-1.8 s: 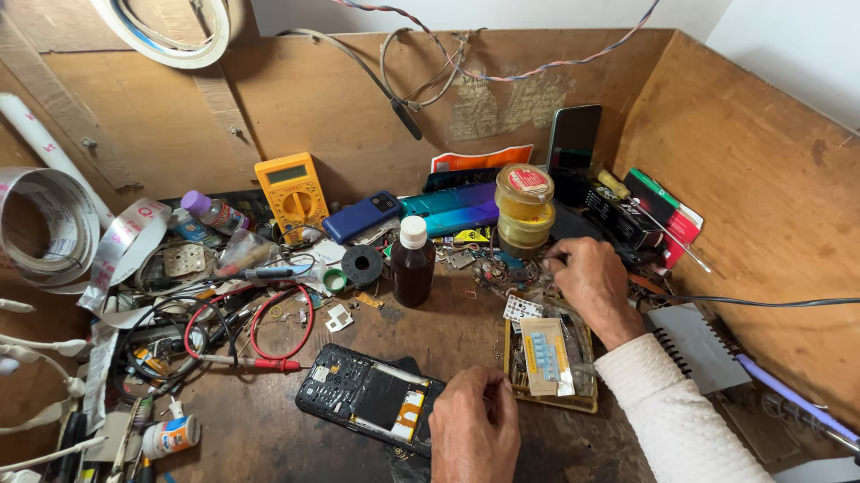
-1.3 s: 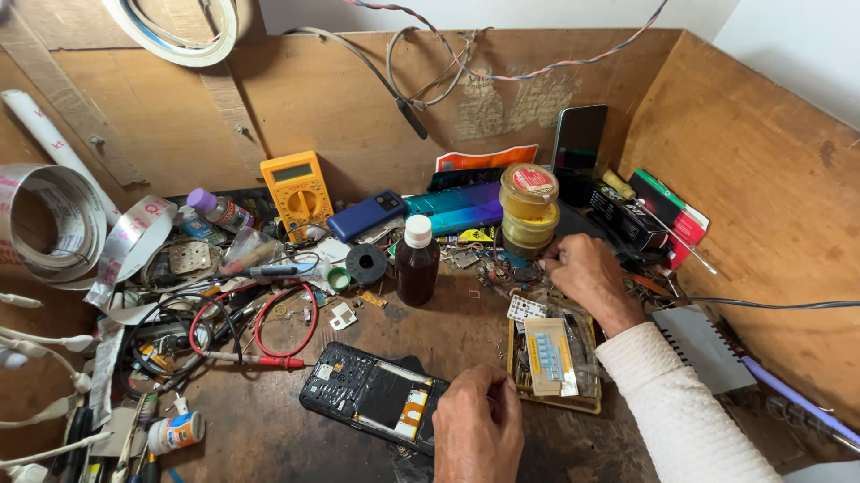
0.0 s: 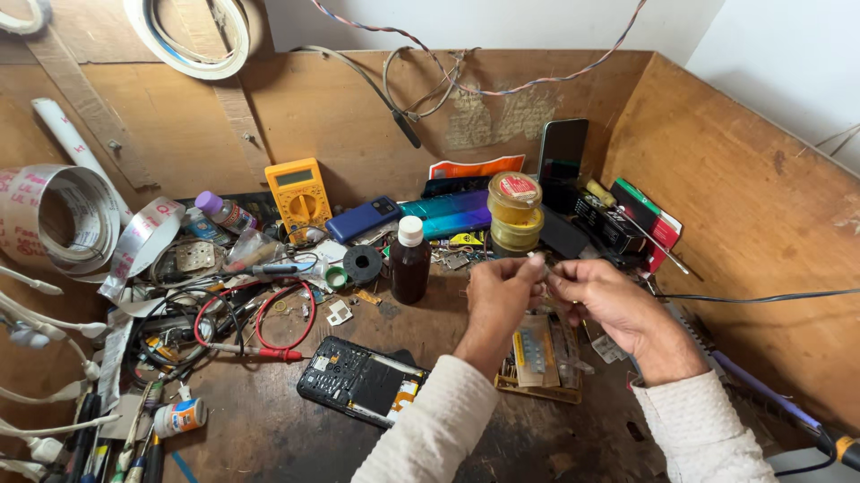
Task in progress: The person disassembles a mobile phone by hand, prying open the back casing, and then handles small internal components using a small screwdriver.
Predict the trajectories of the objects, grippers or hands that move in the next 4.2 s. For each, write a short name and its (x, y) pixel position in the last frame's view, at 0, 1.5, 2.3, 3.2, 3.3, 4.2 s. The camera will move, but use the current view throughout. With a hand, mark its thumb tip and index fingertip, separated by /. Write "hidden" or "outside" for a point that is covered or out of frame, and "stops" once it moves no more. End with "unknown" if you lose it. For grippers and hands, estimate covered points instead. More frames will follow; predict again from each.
black smartphone with back cover removed: (368, 384) (368, 384) (368, 384) (382, 395) (389, 396) (358, 359)
yellow plastic tray of small parts: (540, 354) (535, 346) (550, 330) stops
thin metal SIM ejector pin: (546, 267) (460, 295) hidden hidden hidden hidden
left hand: (537, 260)/(537, 271) (449, 291)/(448, 301) (454, 372)/(456, 353) (363, 430)/(382, 354) (366, 429)/(385, 354) (348, 345)/(345, 338)
right hand: (551, 279)/(546, 289) (504, 378)/(577, 317) (514, 345)/(526, 330) (470, 379)/(467, 365) (468, 385)/(467, 369) (476, 384)/(478, 374)

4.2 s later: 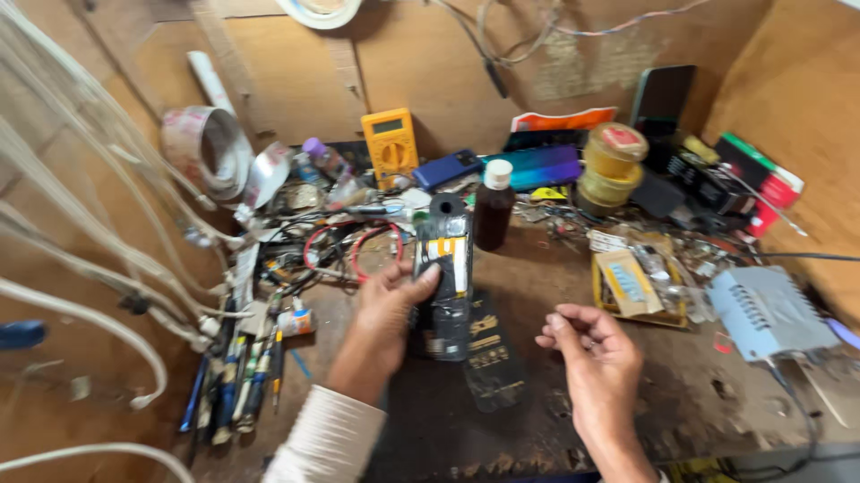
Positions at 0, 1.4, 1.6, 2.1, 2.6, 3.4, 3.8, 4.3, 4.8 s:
black smartphone with back cover removed: (442, 287) (417, 274) (419, 273) (421, 273) (425, 276) (435, 279) (432, 281) (436, 282) (422, 274)
thin metal SIM ejector pin: hidden (433, 305) (430, 300) (435, 298) (451, 294) hidden hidden hidden (467, 297)
left hand: (435, 271)/(431, 267) (393, 261)/(395, 232) (394, 264)/(396, 236) (398, 267)/(398, 235) (410, 265)/(395, 234) (418, 266)/(414, 246) (419, 268)/(408, 244) (420, 270)/(416, 247) (401, 270)/(401, 240)
right hand: (555, 318)/(557, 309) (453, 301)/(453, 291) (450, 297)/(450, 287) (447, 297)/(450, 288) (460, 294)/(461, 290) (474, 281)/(472, 283) (467, 289)/(468, 287) (469, 291)/(468, 287) (477, 297)/(477, 297)

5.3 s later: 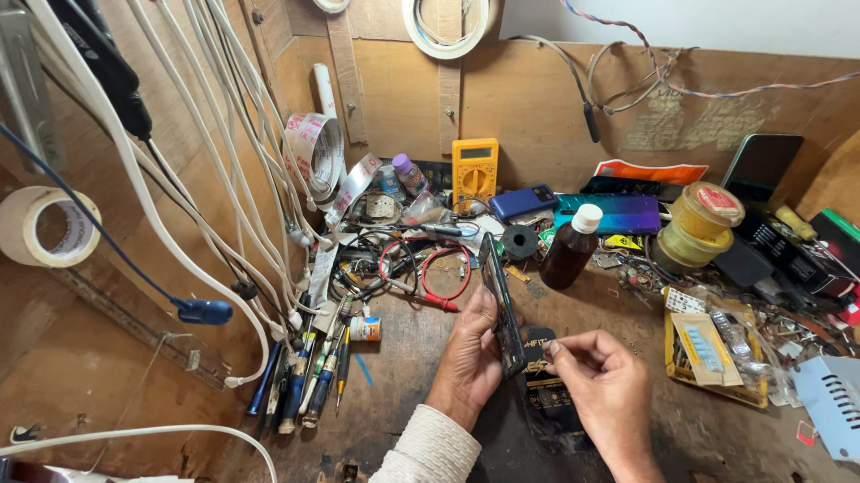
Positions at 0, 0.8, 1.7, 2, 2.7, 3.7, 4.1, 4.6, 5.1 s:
black smartphone with back cover removed: (501, 305) (507, 305) (511, 306) (513, 306) (519, 310) (526, 314) (537, 318) (545, 324) (546, 325)
thin metal SIM ejector pin: (539, 346) (528, 333) (534, 327) (536, 326) hidden hidden hidden hidden hidden
left hand: (491, 293)/(501, 282) (495, 293)/(505, 271) (501, 294)/(507, 278) (503, 295)/(506, 274) (514, 303)/(501, 267) (520, 306)/(510, 274) (534, 311)/(515, 271) (541, 318)/(518, 271) (541, 317)/(518, 271)
right hand: (554, 348)/(554, 342) (548, 333)/(548, 325) (550, 330)/(554, 321) (549, 332)/(553, 324) (563, 331)/(566, 326) (581, 344)/(586, 336) (580, 341)/(580, 339) (581, 350)/(588, 349) (587, 352)/(582, 356)

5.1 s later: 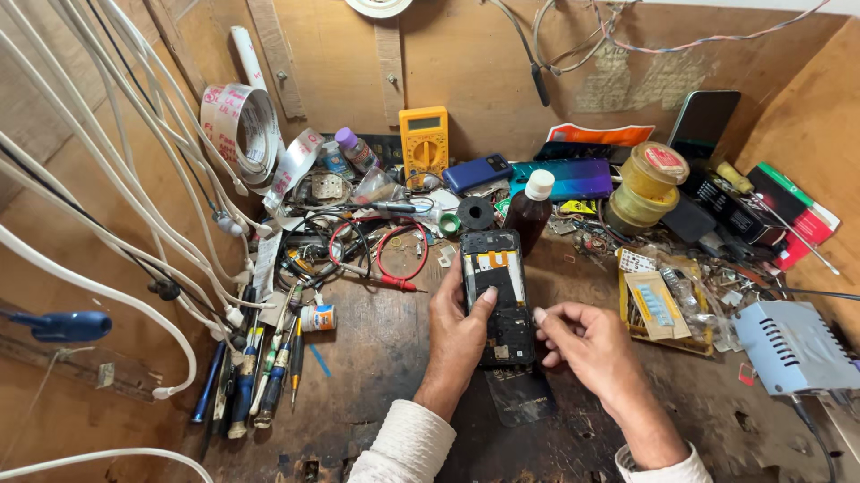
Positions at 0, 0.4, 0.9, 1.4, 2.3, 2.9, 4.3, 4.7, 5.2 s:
black smartphone with back cover removed: (499, 298) (499, 300) (498, 300) (496, 300) (495, 298) (497, 299) (494, 290) (491, 286) (473, 305)
small SIM card tray: hidden hidden hidden (550, 323) (579, 315) hidden (572, 322) stops
left hand: (493, 290)/(468, 245) (493, 292)/(470, 245) (493, 293)/(470, 247) (494, 294)/(472, 248) (493, 290)/(470, 248) (496, 293)/(470, 252) (451, 272)/(475, 255) (463, 277)/(476, 252) (455, 271)/(454, 259)
right hand: (540, 321)/(536, 325) (544, 319)/(539, 326) (547, 320)/(541, 326) (560, 320)/(553, 327) (598, 314)/(601, 313) (561, 332)/(571, 336) (521, 324)/(516, 305) (536, 328)/(515, 314) (514, 333)/(498, 330)

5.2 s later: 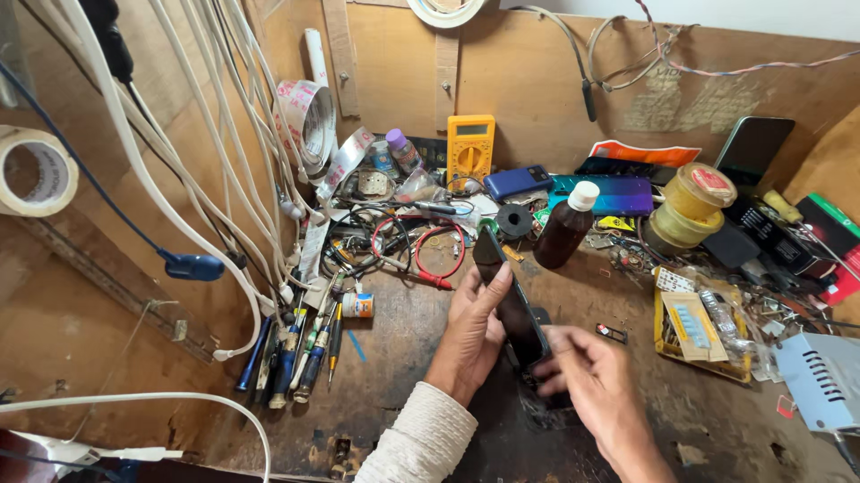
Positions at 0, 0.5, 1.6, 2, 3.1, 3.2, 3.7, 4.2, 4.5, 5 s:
black smartphone with back cover removed: (515, 306) (511, 298) (552, 284) (534, 300) (521, 294) stops
left hand: (502, 270)/(500, 260) (511, 275)/(499, 252) (490, 269)/(449, 255) (500, 259)/(507, 264) (502, 250)/(495, 229) (503, 248)/(496, 230) (505, 249)/(496, 232) (504, 247)/(496, 229) stops
right hand: (553, 337)/(536, 333) (550, 348)/(551, 324) (596, 288)/(600, 275) (560, 344)/(570, 326) (559, 348)/(558, 330) (561, 352)/(557, 332) (564, 349)/(560, 332) (561, 346)/(557, 333) (559, 342)/(555, 333) (556, 326)/(556, 312)

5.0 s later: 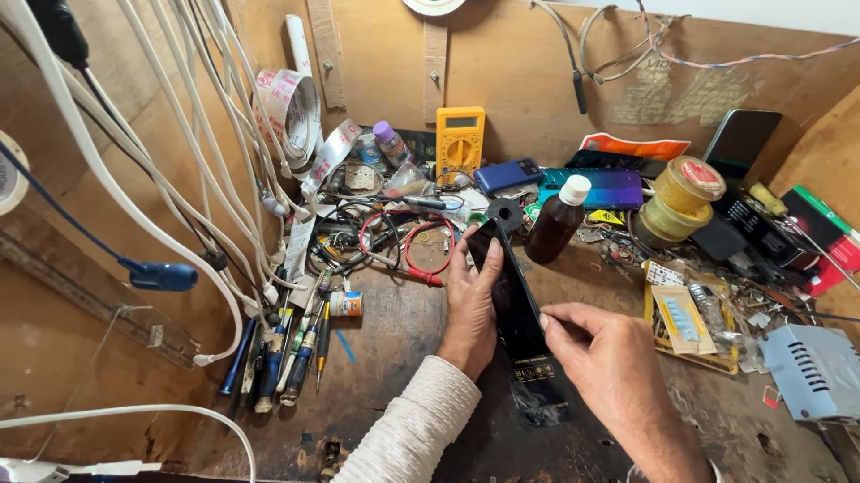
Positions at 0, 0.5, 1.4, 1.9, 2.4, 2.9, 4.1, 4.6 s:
right hand: (549, 326)/(549, 311) (537, 297)/(537, 286) (527, 272)/(529, 264) (523, 267)/(525, 263) (522, 263)/(526, 260) (521, 259)/(521, 250) (521, 252)/(523, 250) (523, 243)/(525, 236)

